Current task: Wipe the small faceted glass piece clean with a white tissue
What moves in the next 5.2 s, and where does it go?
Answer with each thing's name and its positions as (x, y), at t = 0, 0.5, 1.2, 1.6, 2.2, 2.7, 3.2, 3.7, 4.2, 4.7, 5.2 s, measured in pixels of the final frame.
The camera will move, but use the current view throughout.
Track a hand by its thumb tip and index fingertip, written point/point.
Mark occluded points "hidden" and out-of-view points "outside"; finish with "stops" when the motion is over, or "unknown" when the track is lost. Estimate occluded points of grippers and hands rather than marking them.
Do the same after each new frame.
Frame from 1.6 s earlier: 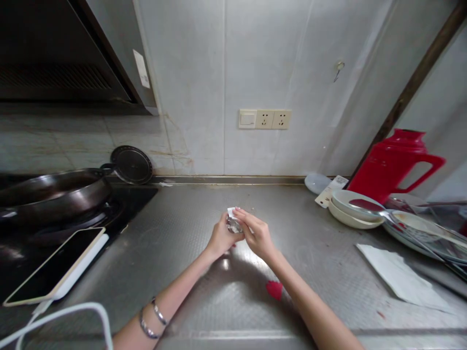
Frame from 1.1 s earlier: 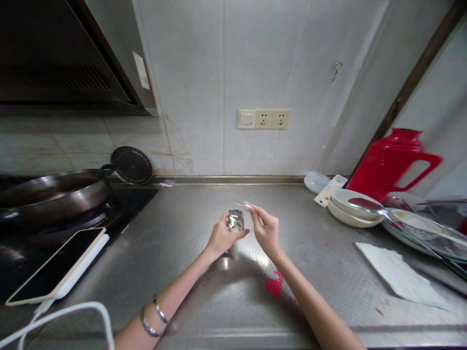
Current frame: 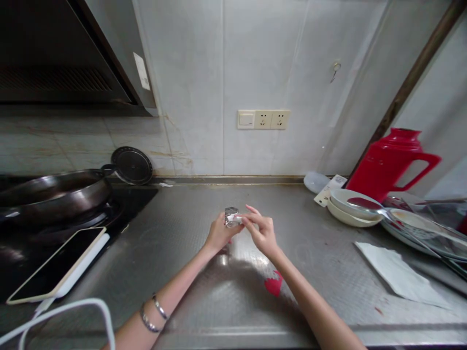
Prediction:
small faceted glass piece: (232, 217) (233, 217) (236, 223) (236, 223) (232, 221) (233, 221) (236, 226) (238, 224) (236, 223) (236, 224) (233, 216)
small folded white tissue: (236, 219) (239, 207) (243, 208) (245, 208) (241, 213) (237, 210) (232, 210) (243, 208) (233, 215) (234, 213) (246, 205)
left hand: (244, 224)/(236, 218) (245, 230)/(234, 211) (246, 239)/(235, 206) (247, 240)/(237, 212) (244, 233)/(233, 213) (242, 234)/(232, 209) (241, 239)/(238, 214) (246, 240)/(238, 214) (246, 232)/(238, 217) (249, 235)/(242, 222) (246, 225)/(237, 217)
right hand: (245, 217)/(237, 218) (235, 221)/(234, 205) (237, 216)/(234, 215) (247, 208)/(244, 214) (247, 211)/(241, 211) (244, 216)/(236, 213) (242, 219)/(233, 211) (248, 211)/(240, 209) (244, 217)/(235, 217) (244, 218)/(234, 215) (253, 208)/(245, 203)

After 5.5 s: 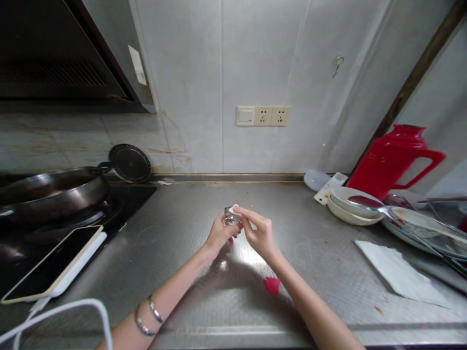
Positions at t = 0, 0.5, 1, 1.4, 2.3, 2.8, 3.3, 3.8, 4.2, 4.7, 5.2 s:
small folded white tissue: (234, 209) (231, 210) (228, 223) (240, 206) (242, 204) (243, 202) (238, 213) (230, 216) (230, 210) (241, 203) (239, 207)
left hand: (244, 224)/(237, 217) (247, 234)/(237, 216) (239, 225)/(229, 213) (248, 234)/(237, 212) (244, 243)/(236, 207) (244, 241)/(235, 210) (241, 234)/(231, 208) (241, 235)/(232, 209) (241, 235)/(233, 211) (244, 234)/(231, 210) (243, 229)/(232, 211)
right hand: (241, 217)/(232, 212) (240, 220)/(229, 214) (234, 225)/(226, 228) (245, 205)/(240, 206) (240, 209)/(233, 214) (247, 207)/(242, 206) (244, 212)/(237, 212) (237, 220)/(228, 218) (238, 224)/(225, 217) (244, 208)/(238, 205) (244, 211)/(237, 208)

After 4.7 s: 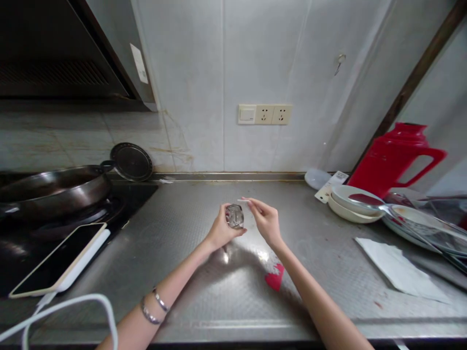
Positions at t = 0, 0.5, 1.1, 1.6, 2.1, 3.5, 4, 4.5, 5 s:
small folded white tissue: (243, 200) (241, 204) (231, 211) (246, 202) (235, 210) (248, 208) (243, 203) (242, 204) (235, 211)
right hand: (246, 205)/(240, 202) (246, 208)/(239, 205) (240, 220)/(229, 217) (252, 203)/(245, 201) (238, 222)/(227, 221) (247, 201)/(237, 207) (247, 205)/(239, 204) (249, 206)/(241, 206) (245, 215)/(234, 212)

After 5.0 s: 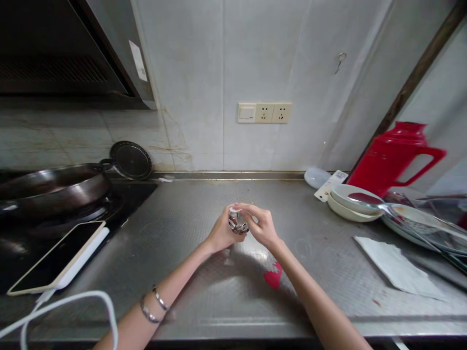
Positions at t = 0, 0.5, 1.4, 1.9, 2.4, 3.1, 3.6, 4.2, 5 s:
small faceted glass piece: (238, 222) (238, 217) (238, 217) (236, 215) (232, 214) (228, 206) (235, 212) (237, 212) (239, 217)
small folded white tissue: (234, 209) (241, 203) (239, 203) (242, 205) (233, 213) (233, 208) (240, 199) (246, 202) (242, 201)
left hand: (245, 234)/(239, 208) (247, 232)/(237, 208) (251, 228)/(241, 212) (248, 225)/(238, 212) (244, 224)/(235, 211) (241, 214)/(231, 206) (249, 225)/(236, 207) (244, 236)/(234, 195) (250, 238)/(238, 204)
right hand: (244, 213)/(233, 210) (248, 205)/(239, 201) (246, 207)/(237, 204) (250, 206)/(240, 204) (241, 223)/(228, 218) (242, 216)/(232, 211) (244, 204)/(237, 199) (243, 203)/(238, 206) (246, 205)/(236, 204)

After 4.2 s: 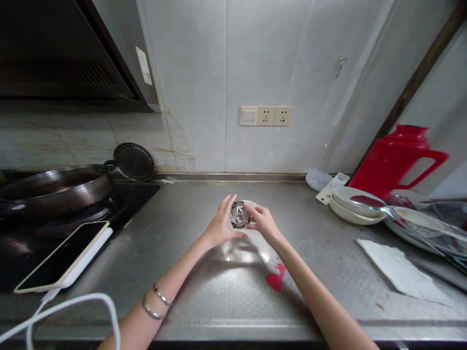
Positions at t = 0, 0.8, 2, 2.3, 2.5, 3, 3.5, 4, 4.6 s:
small folded white tissue: (249, 203) (245, 203) (234, 212) (243, 208) (250, 200) (244, 207) (235, 211) (250, 200) (249, 205)
left hand: (247, 237)/(236, 197) (253, 239)/(241, 206) (250, 233)/(239, 209) unknown
right hand: (245, 205)/(240, 207) (249, 207)/(239, 205) (242, 222)/(231, 216) (251, 211)/(240, 207) (254, 202)/(246, 199) (251, 209)/(241, 207) (242, 218)/(231, 214) (255, 202)/(247, 200) (255, 203)/(245, 203)

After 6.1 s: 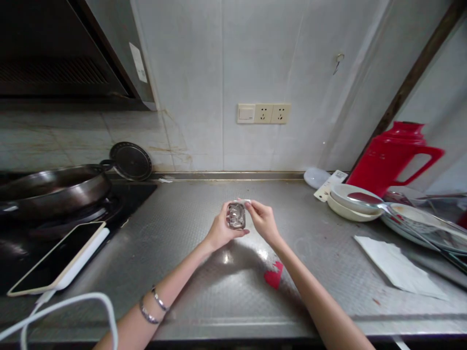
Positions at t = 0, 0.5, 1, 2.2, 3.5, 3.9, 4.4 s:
small folded white tissue: (243, 202) (247, 199) (242, 211) (233, 214) (247, 205) (239, 203) (243, 203)
left hand: (250, 233)/(237, 205) (248, 235)/(238, 208) (249, 230)/(237, 211) (245, 229)/(240, 214) (245, 221)/(234, 209) (247, 225)/(236, 204) (247, 238)/(237, 199)
right hand: (246, 204)/(240, 210) (253, 200)/(250, 212) (244, 209)/(246, 223) (240, 217)/(228, 214) (250, 201)/(243, 207) (236, 217)/(233, 200) (241, 205)/(237, 208)

